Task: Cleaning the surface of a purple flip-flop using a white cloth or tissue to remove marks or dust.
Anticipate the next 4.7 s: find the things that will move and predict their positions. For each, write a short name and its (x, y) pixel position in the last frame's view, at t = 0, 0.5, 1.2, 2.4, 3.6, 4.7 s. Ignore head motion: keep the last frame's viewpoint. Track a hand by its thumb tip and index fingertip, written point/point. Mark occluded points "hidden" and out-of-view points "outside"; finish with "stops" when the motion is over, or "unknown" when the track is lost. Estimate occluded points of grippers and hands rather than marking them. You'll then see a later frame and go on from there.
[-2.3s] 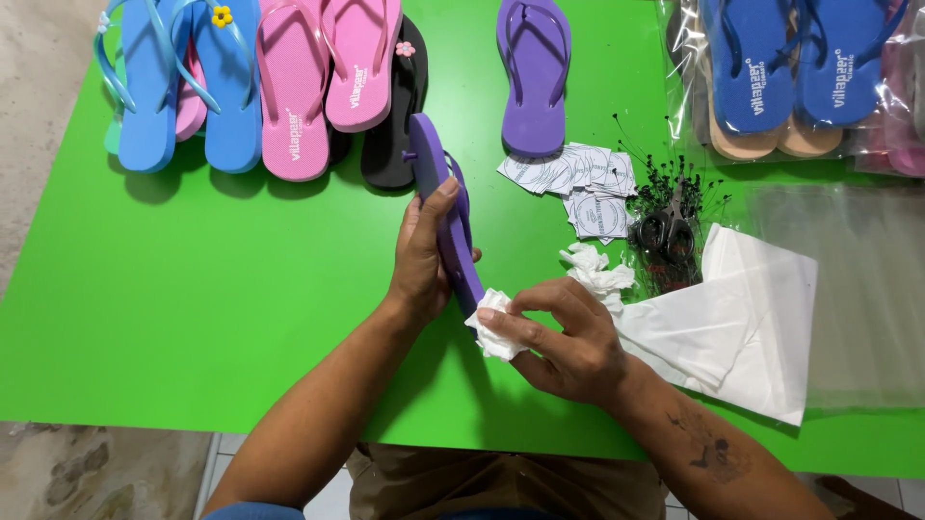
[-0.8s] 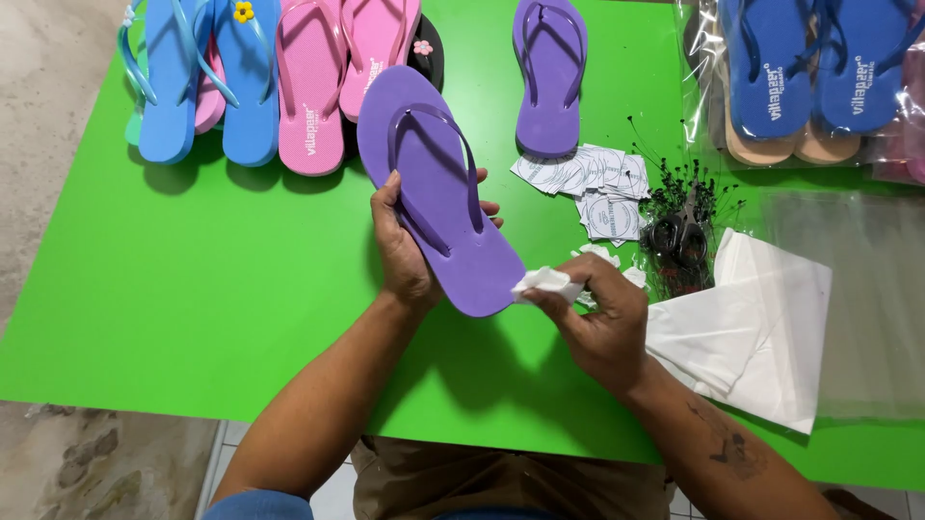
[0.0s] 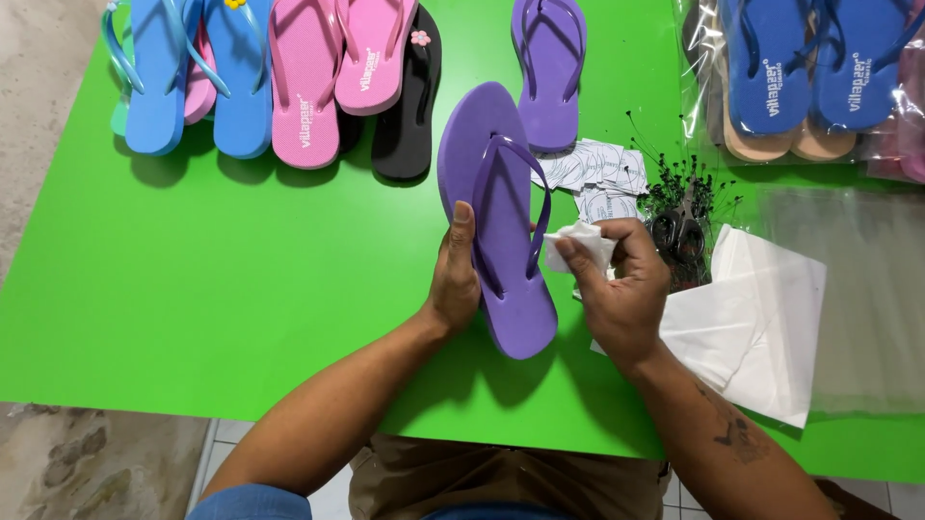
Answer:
purple flip-flop: (499, 220) (494, 215) (505, 222) (523, 242) (470, 214) (415, 214)
crumpled white tissue: (578, 247) (557, 269) (534, 301) (676, 203) (588, 249) (595, 254)
left hand: (470, 212)/(518, 192) (467, 186)/(512, 202) (514, 222)/(503, 234) (540, 206)/(540, 256) (499, 234)/(452, 147) (587, 127)/(519, 66)
right hand: (564, 242)/(580, 238) (544, 252)/(543, 213) (526, 297)/(513, 265) (673, 185)/(700, 193) (586, 238)/(585, 232) (590, 242)/(591, 235)

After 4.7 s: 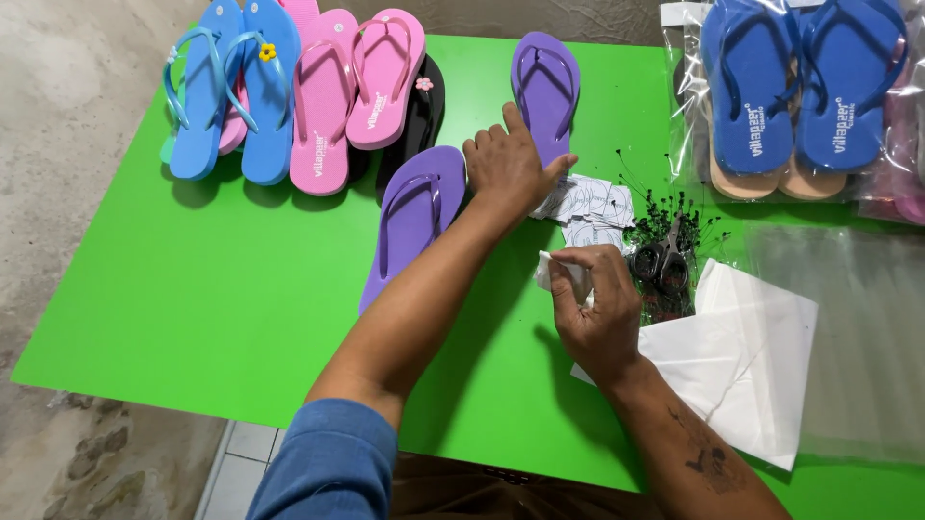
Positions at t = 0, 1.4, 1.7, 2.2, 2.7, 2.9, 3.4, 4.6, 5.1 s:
purple flip-flop: (545, 104) (497, 222) (524, 258) (521, 284) (516, 290) (518, 294) (522, 303) (537, 284) (533, 287)
crumpled white tissue: (561, 274) (569, 281) (588, 274) (581, 285) (608, 240) (598, 250) (570, 237) (609, 239) (607, 244)
left hand: (571, 160)/(507, 105) (480, 204)/(482, 170) (496, 222)/(510, 204) (527, 237)/(520, 231) (529, 235)/(516, 236) (529, 242)/(520, 236) (538, 252)/(531, 231) (535, 242)/(543, 235) (524, 244)/(550, 227)
right hand: (556, 263)/(556, 256) (564, 243)/(549, 258) (550, 250)/(560, 244) (529, 268)/(534, 253) (595, 229)/(606, 213) (590, 239)/(600, 231) (545, 233)/(550, 222) (590, 227)/(598, 236) (585, 233)/(592, 242)

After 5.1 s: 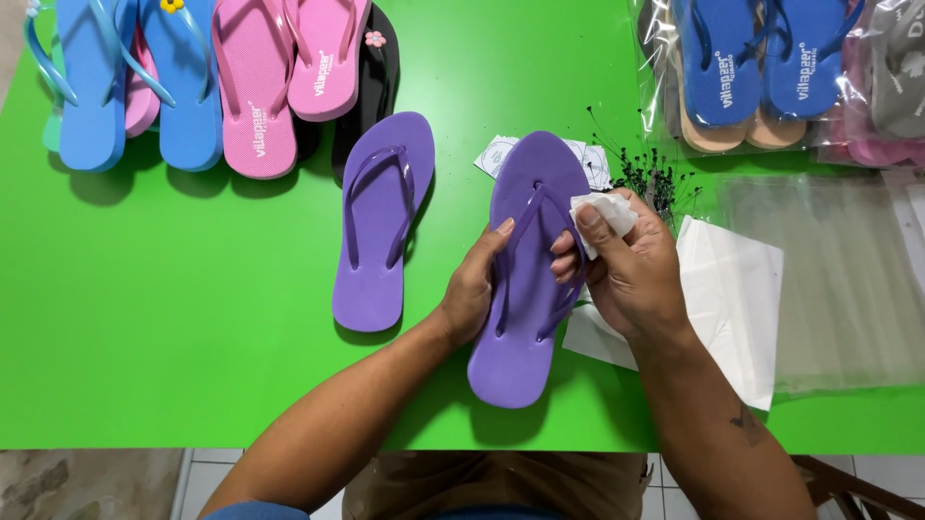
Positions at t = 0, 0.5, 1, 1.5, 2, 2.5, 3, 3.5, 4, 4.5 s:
purple flip-flop: (529, 269) (495, 248) (482, 232) (478, 233) (498, 253) (519, 269) (510, 263) (493, 250) (478, 235) (508, 258)
crumpled white tissue: (606, 218) (600, 219) (565, 242) (537, 257) (543, 250) (588, 209) (572, 247) (547, 265) (525, 258) (572, 237)
left hand: (518, 224)/(540, 202) (473, 190)/(523, 210) (444, 204)/(455, 186) (443, 211)/(448, 188) (480, 224)/(483, 192) (520, 240)/(529, 201) (491, 219)/(506, 198) (487, 202)/(510, 181) (452, 209)/(449, 187) (480, 232)/(489, 212)
right hand: (583, 208)/(589, 217) (564, 219)/(580, 212) (541, 241)/(560, 233) (509, 262)/(527, 253) (530, 241)/(551, 238) (580, 215)/(573, 213) (578, 247)/(555, 242) (556, 266)/(541, 277) (518, 263)/(531, 253) (548, 230)/(579, 232)

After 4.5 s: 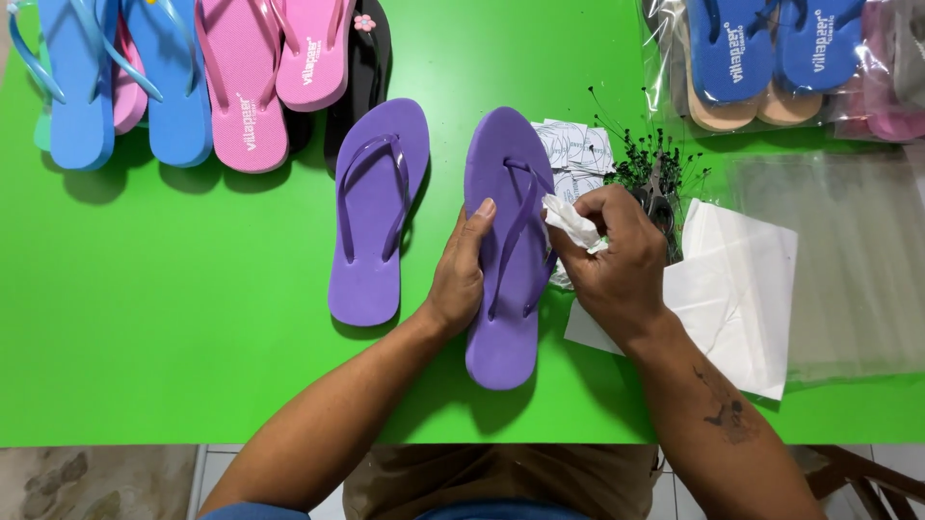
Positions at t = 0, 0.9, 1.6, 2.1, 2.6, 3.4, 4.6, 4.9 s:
purple flip-flop: (509, 247) (532, 269) (530, 266) (504, 249) (504, 237) (508, 249) (519, 252) (508, 248)
crumpled white tissue: (572, 224) (603, 193) (609, 196) (547, 265) (515, 296) (566, 247) (587, 211) (563, 230)
left hand: (479, 221)/(489, 199) (538, 239)/(554, 222) (514, 229)/(532, 209) (504, 207)/(510, 169) (493, 196)/(491, 155) (505, 205)/(505, 153) (512, 216)/(514, 158) (503, 201)/(508, 165)
right hand: (548, 217)/(580, 218) (599, 183)/(611, 182) (581, 187)/(588, 188) (532, 252)/(530, 236) (499, 285)/(499, 277) (555, 233)/(545, 217) (570, 222)/(568, 222) (545, 247)/(545, 242)

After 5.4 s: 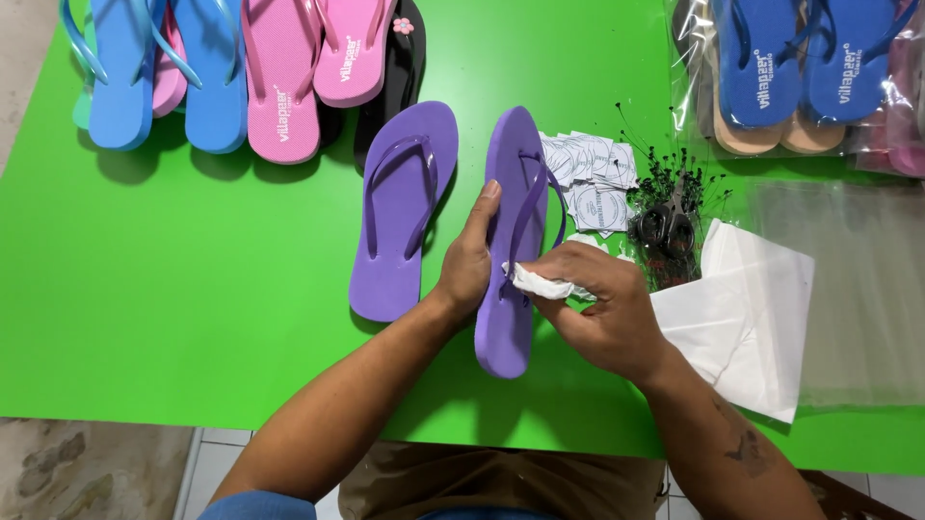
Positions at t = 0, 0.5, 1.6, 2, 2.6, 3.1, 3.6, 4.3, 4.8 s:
purple flip-flop: (513, 241) (530, 246) (551, 279) (555, 276) (548, 275) (555, 275) (543, 256) (555, 281) (553, 292)
crumpled white tissue: (543, 283) (574, 264) (634, 203) (633, 205) (660, 201) (639, 208) (642, 213) (662, 196) (655, 195)
left hand: (494, 199)/(493, 180) (530, 208)/(519, 150) (567, 235)/(581, 212) (577, 241)/(595, 205) (550, 257)/(562, 238) (572, 233)/(588, 204) (513, 213)/(532, 198) (562, 246)/(581, 219) (573, 270)/(584, 242)
right hand: (529, 279)/(518, 268) (546, 259)/(563, 257) (621, 198)/(607, 201) (623, 194)/(605, 199) (649, 182)/(640, 193) (626, 198)/(613, 191) (635, 203)/(630, 207) (664, 190)/(669, 181) (630, 189)/(640, 186)

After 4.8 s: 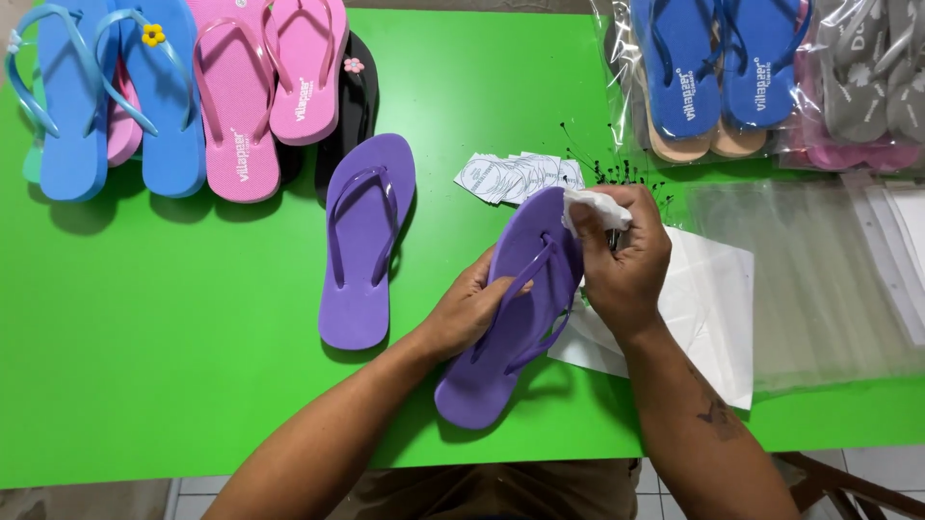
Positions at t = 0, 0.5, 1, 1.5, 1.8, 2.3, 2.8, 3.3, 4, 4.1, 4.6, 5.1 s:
purple flip-flop: (515, 308) (511, 309) (510, 302) (505, 293) (496, 286) (502, 287) (501, 314) (506, 307) (510, 283) (502, 273) stops
crumpled white tissue: (597, 209) (589, 212) (591, 209) (593, 209) (559, 230) (589, 215) (539, 267) (580, 223) (624, 213) (608, 215) (559, 230) (512, 258)
left hand: (531, 285)/(539, 258) (524, 286)/(536, 255) (524, 271)/(530, 243) (511, 258)/(513, 236) (494, 249)/(498, 228) (526, 251)/(519, 241) (549, 307)/(547, 273) (551, 307)/(550, 268) (481, 245)/(534, 258) (481, 233)/(534, 246) (453, 217)/(517, 215) (476, 238)/(529, 239)
right hand: (574, 206)/(584, 202) (562, 204)/(584, 205) (566, 200)/(589, 204) (569, 198)/(589, 204) (534, 223)/(548, 223) (564, 202)/(577, 205) (528, 263)/(522, 253) (550, 218)/(565, 211) (607, 198)/(617, 203) (584, 206)/(599, 207) (536, 229)/(547, 223) (515, 253)/(515, 255)

